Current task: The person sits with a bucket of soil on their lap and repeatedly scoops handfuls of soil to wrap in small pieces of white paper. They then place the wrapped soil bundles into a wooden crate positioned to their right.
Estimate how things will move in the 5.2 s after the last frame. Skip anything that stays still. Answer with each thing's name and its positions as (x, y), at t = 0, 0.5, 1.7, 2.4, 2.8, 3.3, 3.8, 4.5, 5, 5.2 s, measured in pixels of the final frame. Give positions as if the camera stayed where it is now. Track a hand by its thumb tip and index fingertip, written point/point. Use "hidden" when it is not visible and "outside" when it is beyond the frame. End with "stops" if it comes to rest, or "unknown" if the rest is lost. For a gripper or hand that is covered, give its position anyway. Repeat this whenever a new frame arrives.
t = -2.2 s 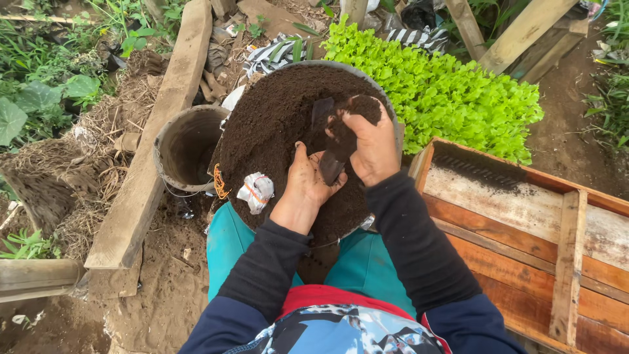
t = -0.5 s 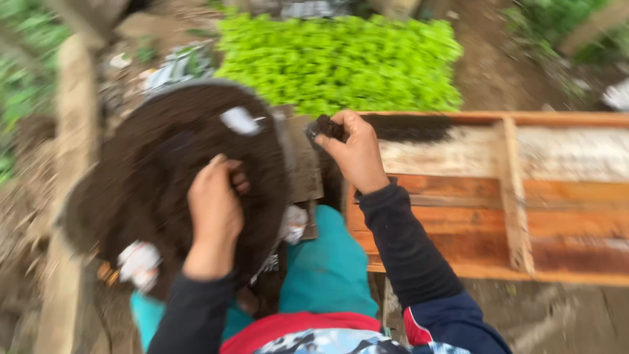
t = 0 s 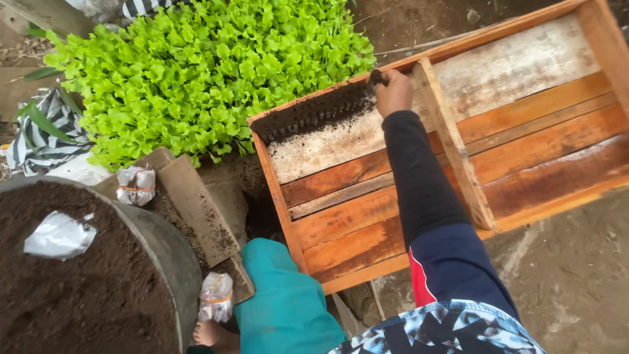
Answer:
small clear plastic seedling bag: (375, 82) (359, 93) hidden hidden hidden hidden hidden hidden hidden hidden
small clear plastic seedling bag: outside outside outside outside outside outside (71, 337) (71, 332) (50, 349) (52, 344)
right hand: (381, 86)/(379, 80) (363, 90)/(362, 83) outside outside outside/(75, 345) outside outside outside/(71, 312) outside outside

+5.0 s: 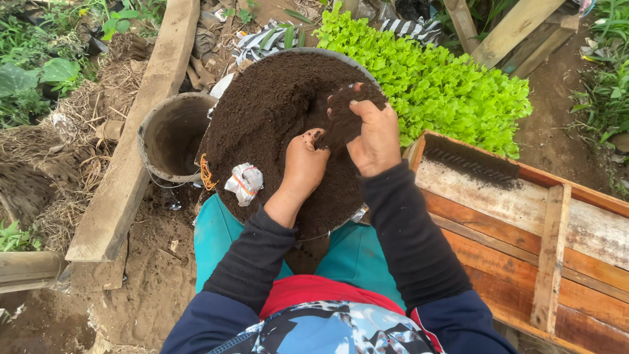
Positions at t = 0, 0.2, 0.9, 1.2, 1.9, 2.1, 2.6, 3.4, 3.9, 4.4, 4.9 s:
small clear plastic seedling bag: (322, 144) (321, 143) (325, 157) (315, 147) (330, 152) (328, 150) (462, 139) (513, 187) hidden hidden hidden
small clear plastic seedling bag: hidden hidden hidden hidden hidden hidden hidden hidden hidden (359, 115) (317, 155)
left hand: (326, 142)/(330, 132) (324, 146)/(333, 133) (316, 128)/(330, 137) (299, 112)/(314, 130) (299, 132)/(325, 136) (299, 129)/(323, 133) (329, 125)/(333, 134) (304, 146)/(297, 160) (348, 145)/(350, 154) (316, 152)/(324, 156) (323, 161)/(323, 169)
right hand: (348, 100)/(351, 87) (345, 112)/(351, 97) (333, 164)/(327, 149) (312, 159)/(309, 129) (341, 115)/(350, 100) (345, 123)/(355, 112) (461, 144)/(472, 139) (519, 186)/(522, 183) (420, 102)/(416, 102) (366, 115)/(364, 114) (341, 155)/(339, 147)

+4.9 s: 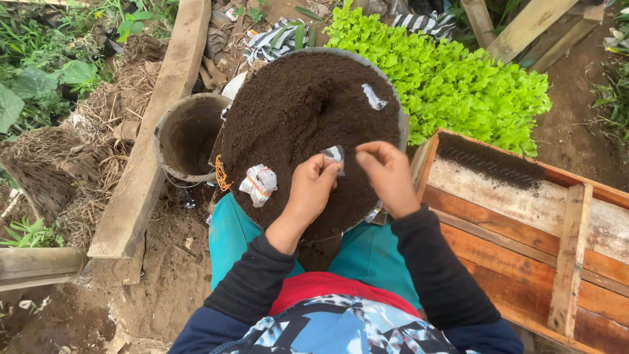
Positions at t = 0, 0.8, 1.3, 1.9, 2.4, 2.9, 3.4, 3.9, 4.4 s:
small clear plastic seedling bag: (333, 159) (318, 148) (312, 152) (338, 149) (350, 163) (324, 152) (332, 156) (333, 152) (461, 127)
left hand: (339, 166)/(339, 174) (303, 139)/(309, 135) (311, 136)/(317, 125) (338, 153)/(345, 153) (342, 150)/(352, 146) (311, 117)/(327, 134) (298, 136)/(329, 144) (298, 126)/(324, 132) (328, 126)/(334, 133)
right hand: (356, 160)/(354, 152) (316, 188)/(311, 171) (333, 126)/(335, 114) (363, 125)/(366, 105) (358, 175)/(355, 165) (340, 136)/(344, 117) (347, 104)/(360, 92) (349, 128)/(358, 116) (462, 133)/(476, 126)

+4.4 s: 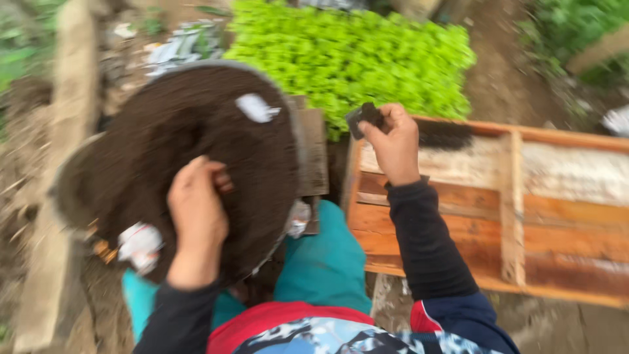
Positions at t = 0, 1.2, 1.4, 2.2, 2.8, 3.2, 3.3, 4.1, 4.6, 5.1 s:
small clear plastic seedling bag: hidden hidden hidden (237, 184) (214, 207) (226, 212) (205, 205) (202, 189) (226, 184) (235, 193)
left hand: (209, 159)/(219, 165) (224, 170)/(232, 173) (229, 178)/(237, 183) (235, 198)/(239, 192) (202, 194)/(221, 212) (220, 213)/(217, 202) (194, 204)/(195, 197) (200, 193)/(206, 186) (227, 192)/(239, 180) (215, 178)/(219, 164)
right hand: (366, 126)/(377, 115) (445, 103)/(443, 96) (326, 99)/(322, 101) (248, 169)/(251, 171) (222, 208)/(221, 204) (232, 208)/(228, 202) (212, 227)/(207, 210) (196, 134)/(200, 124) (219, 164)/(217, 139) (246, 207)/(244, 198)

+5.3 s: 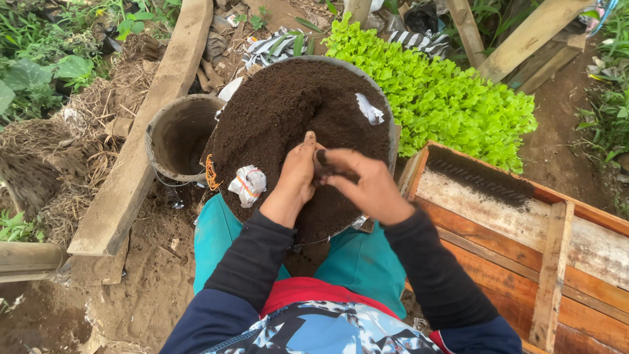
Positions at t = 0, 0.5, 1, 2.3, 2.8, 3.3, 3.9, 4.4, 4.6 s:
small clear plastic seedling bag: (320, 164) (311, 160) (321, 163) (319, 151) (498, 155) (546, 200) hidden hidden hidden
small clear plastic seedling bag: hidden hidden hidden hidden hidden hidden hidden (359, 99) (359, 117)
left hand: (308, 134)/(325, 149) (298, 128)/(308, 137) (295, 146)/(319, 150) (286, 119)/(308, 127) (322, 132)/(324, 136) (307, 142)/(297, 142) (341, 139)/(339, 141) (325, 160)/(328, 163) (315, 154)/(323, 153)
right hand: (334, 173)/(327, 153) (306, 150)/(309, 129) (337, 126)/(343, 108) (321, 138)/(343, 119) (497, 156)/(508, 153) (545, 199)/(551, 201) (518, 152)/(519, 147) (359, 113)/(360, 114) (370, 118)/(370, 115)

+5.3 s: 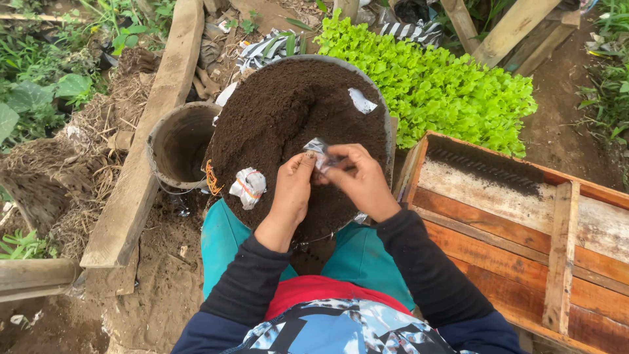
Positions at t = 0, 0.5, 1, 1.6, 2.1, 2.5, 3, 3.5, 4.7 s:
small clear plastic seedling bag: (318, 155) (313, 155) (295, 158) (321, 157) (334, 163) (314, 155) (313, 162) (319, 160) (546, 187)
left hand: (316, 153)/(324, 160) (296, 145)/(302, 137) (290, 141)/(296, 136) (319, 164)/(330, 159) (323, 160)/(336, 150) (292, 127)/(309, 143) (282, 139)/(311, 147) (290, 138)/(314, 141) (207, 150)/(210, 169)
right hand: (325, 175)/(330, 153) (296, 191)/(295, 165) (312, 135)/(312, 121) (339, 129)/(342, 108) (342, 177)/(337, 169) (336, 135)/(335, 118) (326, 107)/(334, 95) (329, 129)/(332, 119) (547, 187)/(554, 186)

